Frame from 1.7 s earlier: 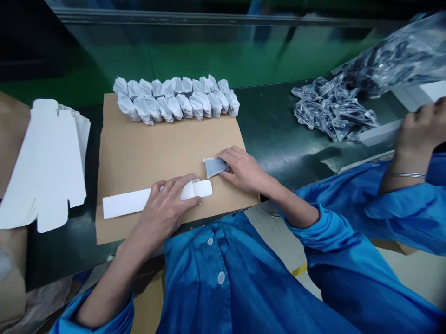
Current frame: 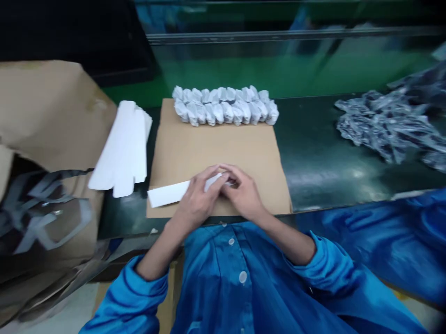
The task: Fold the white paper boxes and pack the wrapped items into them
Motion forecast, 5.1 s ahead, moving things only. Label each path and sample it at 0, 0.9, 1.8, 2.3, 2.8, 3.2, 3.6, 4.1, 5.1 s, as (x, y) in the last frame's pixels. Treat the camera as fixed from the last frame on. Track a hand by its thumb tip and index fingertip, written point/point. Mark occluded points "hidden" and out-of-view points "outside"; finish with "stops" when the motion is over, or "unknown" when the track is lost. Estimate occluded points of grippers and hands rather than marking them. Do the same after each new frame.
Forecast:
white paper box: (187, 190) (322, 153) stops
white paper box: hidden (206, 158) (229, 191) (237, 147) (212, 203) (213, 215) (214, 207) (211, 213) (198, 195)
left hand: (218, 191)/(228, 177) (225, 217)/(220, 196) (197, 193)/(197, 181) (181, 184)/(170, 155) (225, 193)/(203, 162) (222, 197)/(210, 177) (225, 200)/(200, 175) (223, 204)/(200, 187) (183, 159)/(175, 157)
right hand: (216, 183)/(214, 164) (212, 166)/(206, 160) (233, 201)/(220, 173) (240, 167)/(239, 145) (220, 181)/(209, 172) (218, 168)/(217, 170) (213, 179)/(205, 173) (211, 186)/(201, 187) (231, 86)/(221, 74)

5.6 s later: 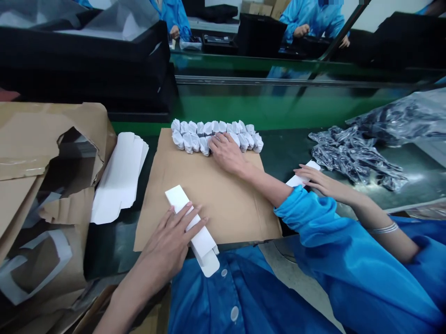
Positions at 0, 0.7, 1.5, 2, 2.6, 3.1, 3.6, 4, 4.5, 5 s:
white paper box: (192, 228) (186, 214) (187, 211) (192, 212) (186, 217) (201, 215) (291, 179) stops
white paper box: hidden hidden hidden hidden hidden hidden (121, 166) (211, 184) (225, 223) (230, 214)
small wrapped gray item: (212, 142) (230, 180) (248, 178) (249, 181) (230, 215) hidden hidden hidden hidden hidden
small wrapped gray item: (204, 145) (219, 183) (199, 177) stops
left hand: (180, 236)/(207, 219) (223, 189)/(219, 170) (199, 226)/(203, 209) (211, 222)/(229, 218) (210, 224)/(222, 229) (215, 223)/(228, 211) (111, 192)/(108, 190) (211, 245)/(203, 218) (196, 219)/(198, 212) (187, 217)/(185, 202)
right hand: (215, 148)/(209, 144) (232, 185)/(227, 176) (250, 185)/(247, 174) (248, 188)/(246, 175) (231, 219)/(223, 209) (242, 201)/(237, 188) unknown

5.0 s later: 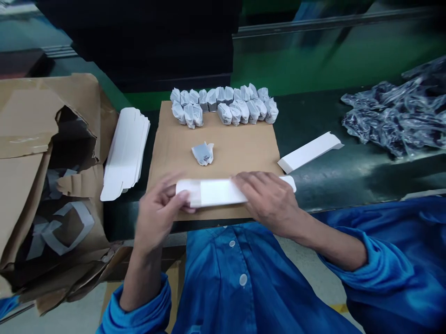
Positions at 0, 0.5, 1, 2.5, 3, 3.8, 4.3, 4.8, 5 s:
white paper box: (231, 191) (206, 210) (211, 225) (189, 192) (183, 195) (186, 192) (309, 151) (318, 145) (318, 145)
white paper box: hidden hidden hidden hidden hidden hidden (116, 147) (216, 184) (225, 195)
small wrapped gray item: (203, 153) (203, 153) (203, 153) (241, 205) (223, 193) hidden hidden hidden hidden
left hand: (185, 194)/(183, 180) (217, 198)/(192, 174) (222, 206)/(204, 185) (208, 197)/(224, 195) (209, 203)/(220, 206) (217, 188)/(222, 171) (125, 174)/(125, 163) (207, 221)/(160, 189) (192, 193)/(191, 188)
right hand: (242, 189)/(231, 174) (215, 207)/(205, 182) (205, 190)/(205, 186) (248, 207)/(233, 190) (232, 198)/(220, 190) (214, 181)/(216, 160) (307, 133)/(310, 116) (220, 186)/(219, 183) (235, 208)/(228, 181)

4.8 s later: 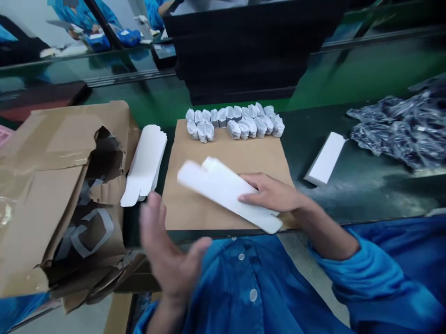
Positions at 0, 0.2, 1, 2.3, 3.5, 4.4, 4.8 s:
white paper box: (229, 192) (237, 203) (242, 205) (224, 224) (210, 198) (205, 202) (205, 205)
small wrapped gray item: (210, 132) (210, 132) (210, 132) (210, 132) (211, 129) (239, 165) (240, 168)
small wrapped gray item: (202, 132) (202, 132) (202, 132) (202, 132) (203, 130) (202, 151) (202, 151)
left hand: (222, 226)/(183, 194) (207, 200)/(205, 195) (202, 200)/(202, 193) (238, 212)/(207, 175) (224, 207)/(217, 186) (225, 209)/(237, 214) (229, 211)/(236, 213)
right hand: (233, 194)/(231, 191) (247, 216)/(239, 189) (250, 205)/(241, 188) (225, 194)/(220, 194) (216, 131)/(215, 131) (249, 177)/(239, 161) (250, 170)/(243, 160)

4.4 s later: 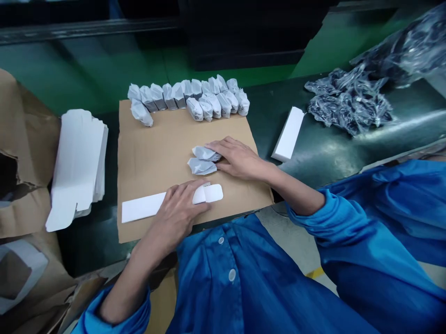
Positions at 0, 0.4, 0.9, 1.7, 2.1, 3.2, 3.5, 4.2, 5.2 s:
white paper box: (169, 202) (170, 206) (167, 204) (165, 205) (166, 206) (254, 163) (279, 151) stops
white paper box: hidden hidden hidden hidden hidden hidden (59, 158) (202, 201) (173, 202)
small wrapped gray item: (206, 153) (208, 157) (223, 148) (241, 154) (225, 208) hidden hidden hidden hidden
left hand: (195, 206)/(210, 207) (200, 207)/(208, 206) (221, 187)/(191, 144) (201, 217)/(209, 196) (194, 213)/(205, 217) (139, 187)/(112, 163) (74, 190)/(74, 181) (165, 205)/(167, 200) (191, 210)/(142, 183)
right hand: (218, 165)/(205, 148) (217, 157)/(209, 147) (222, 148)/(219, 144) (245, 165)/(240, 156) (231, 203)/(223, 195) unknown

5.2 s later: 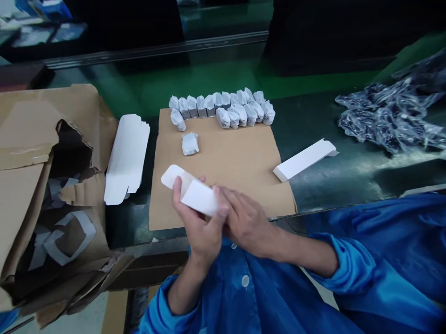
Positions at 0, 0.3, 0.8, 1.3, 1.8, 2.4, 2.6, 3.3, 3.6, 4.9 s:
white paper box: (201, 197) (207, 220) (213, 228) (211, 232) (202, 216) (192, 197) (193, 199) (192, 203) (187, 205) (306, 159)
small wrapped gray item: (190, 144) (190, 144) (190, 144) (190, 144) (190, 144) (239, 159) (251, 169) (231, 191) (228, 189) hidden
left hand: (217, 205)/(178, 177) (218, 207)/(200, 185) (225, 210)/(204, 188) (225, 215)/(199, 178) (193, 187)/(184, 176) (204, 214)/(215, 193) (213, 200)/(212, 180) (209, 205)/(234, 201) (208, 204)/(228, 197) (209, 211)/(207, 192)
right hand: (221, 210)/(219, 181) (217, 203)/(208, 193) (204, 195)/(203, 190) (215, 201)/(201, 201) (203, 170)/(190, 158) (242, 164)/(239, 153) (259, 173)/(253, 163) (238, 195)/(225, 182) (237, 196)/(231, 171) (195, 174)/(191, 172)

